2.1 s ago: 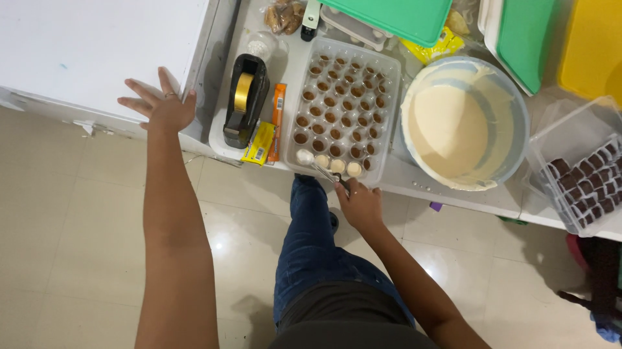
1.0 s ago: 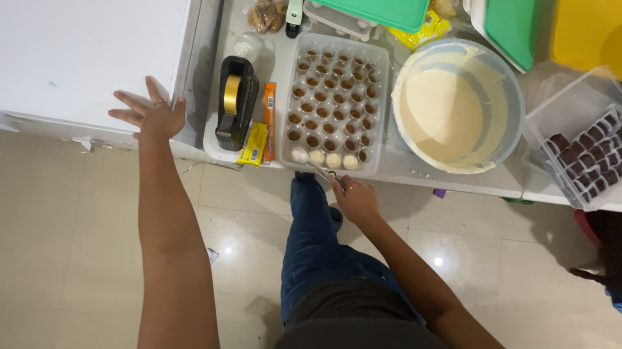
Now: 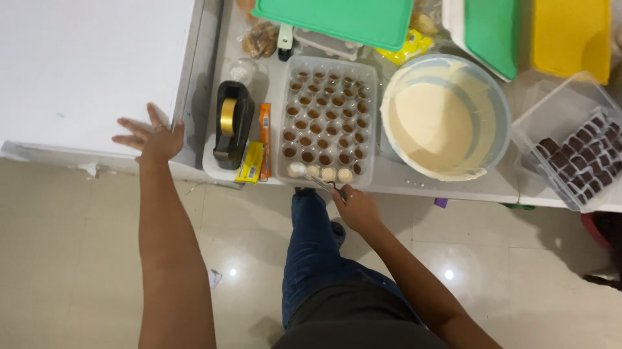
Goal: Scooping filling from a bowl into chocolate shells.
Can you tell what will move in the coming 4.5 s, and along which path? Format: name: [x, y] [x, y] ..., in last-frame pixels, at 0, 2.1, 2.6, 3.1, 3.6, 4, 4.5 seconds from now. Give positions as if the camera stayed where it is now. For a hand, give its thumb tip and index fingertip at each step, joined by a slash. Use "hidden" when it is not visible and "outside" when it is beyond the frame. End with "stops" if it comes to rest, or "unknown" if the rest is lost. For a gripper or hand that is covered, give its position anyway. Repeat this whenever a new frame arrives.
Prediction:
metal cookie scoop: [320, 181] [477, 119] [431, 113] [480, 127] [472, 165] [446, 178] [410, 167]
left hand: [181, 120]/[149, 107] [189, 111]/[139, 66] [184, 146]/[131, 111] [183, 144]/[132, 105] [177, 140]/[129, 99] [171, 136]/[125, 99] [169, 139]/[125, 101]
right hand: [332, 191]/[342, 198] [487, 133]/[483, 139] [443, 113]/[434, 127] [501, 137]/[475, 144] [489, 180]/[460, 179] [459, 197]/[433, 190] [424, 181]/[399, 178]

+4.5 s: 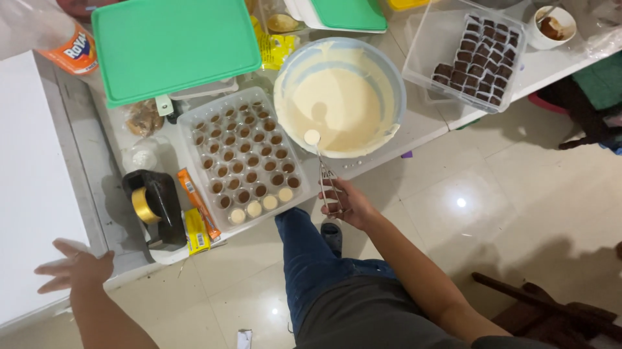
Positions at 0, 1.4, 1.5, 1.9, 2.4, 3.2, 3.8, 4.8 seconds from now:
metal cookie scoop: [324, 172] [319, 199] [316, 198] [318, 198] [318, 203] stops
left hand: [113, 252]/[49, 245] [117, 258]/[66, 254] [116, 255]/[60, 252] [116, 258]/[62, 252] [117, 255]/[57, 247] stops
right hand: [340, 179]/[321, 185] [331, 216]/[333, 209] [328, 215]/[332, 207] [328, 215]/[335, 211] [329, 218]/[336, 216] [328, 219]/[336, 210] [329, 217]/[339, 220] [329, 216]/[341, 220]

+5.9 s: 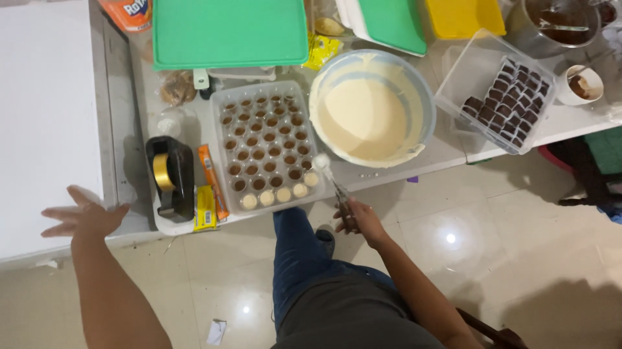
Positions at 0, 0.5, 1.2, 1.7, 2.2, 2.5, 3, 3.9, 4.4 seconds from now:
metal cookie scoop: [336, 188] [388, 105] [391, 133] [381, 180] [363, 189] [375, 209] [329, 191] [323, 188] [320, 188]
left hand: [130, 205]/[68, 188] [135, 207]/[75, 190] [136, 206]/[77, 188] [132, 206]/[71, 188] [134, 208]/[86, 198] [130, 204]/[67, 189] [140, 206]/[76, 190] [139, 210]/[80, 192] [131, 202]/[72, 187]
right hand: [350, 200]/[343, 206] [391, 106]/[394, 120] [411, 135]/[392, 147] [396, 190]/[376, 193] [377, 196]/[356, 201] [390, 218]/[367, 222] [345, 201]/[338, 202] [331, 199]/[336, 199] [330, 199]/[334, 199]

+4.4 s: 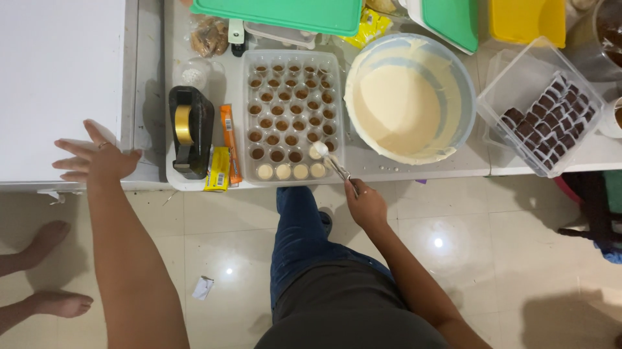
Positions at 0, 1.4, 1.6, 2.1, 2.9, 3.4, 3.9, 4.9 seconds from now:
metal cookie scoop: [338, 170] [336, 165] [338, 163] [338, 165] [340, 166] [340, 176] [343, 175] [394, 113]
left hand: [142, 150]/[83, 124] [207, 197]/[188, 181] [210, 204]/[190, 182] [201, 204]/[191, 178] [196, 205]/[189, 181] [198, 212]/[189, 183] [198, 213]/[189, 182] [206, 208]/[193, 184]
right hand: [347, 183]/[350, 184] [345, 181]/[350, 180] [347, 179]/[352, 179] [347, 178]/[351, 180] [354, 174]/[342, 184] [355, 175]/[333, 189] [356, 177]/[332, 190] [409, 110]/[394, 129]

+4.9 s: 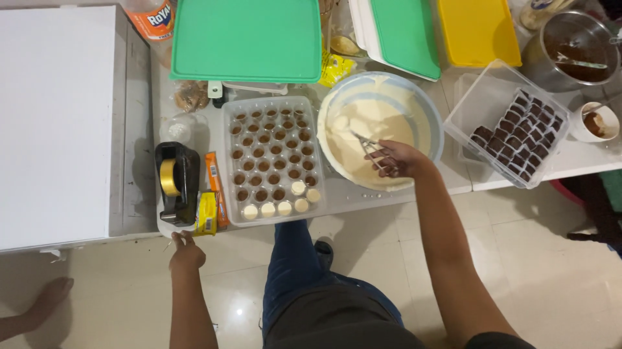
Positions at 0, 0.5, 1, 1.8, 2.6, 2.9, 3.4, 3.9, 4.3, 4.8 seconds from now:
metal cookie scoop: [365, 144] [386, 188] [373, 199] [379, 217] [298, 202] stops
left hand: [194, 253]/[180, 230] [204, 250]/[180, 224] [201, 242]/[176, 219] [192, 241]/[172, 218] [197, 242]/[178, 221] [197, 243]/[177, 222] stops
right hand: [379, 141]/[368, 160] [403, 196]/[376, 202] [388, 208]/[362, 211] [393, 225]/[367, 229] [307, 212]/[312, 211] [307, 212]/[313, 211] [304, 213]/[312, 211] [305, 215]/[319, 210] [304, 212]/[320, 213] [306, 211]/[323, 215]

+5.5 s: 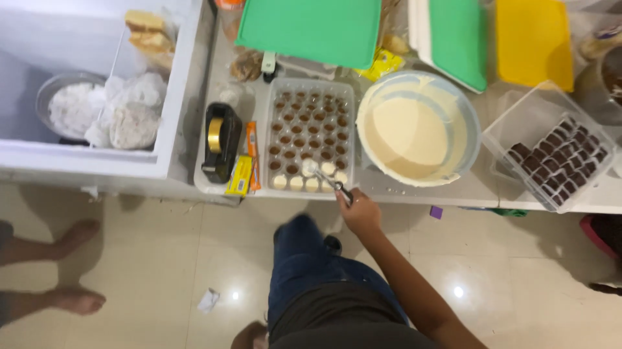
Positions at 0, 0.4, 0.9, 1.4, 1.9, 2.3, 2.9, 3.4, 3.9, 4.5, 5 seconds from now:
left hand: [270, 327]/[261, 326] [247, 245]/[244, 239] [240, 290]/[240, 282] [257, 259]/[256, 258] [271, 279]/[265, 283] [268, 280]/[266, 279] [274, 277]/[271, 278] [271, 269]/[269, 271] stops

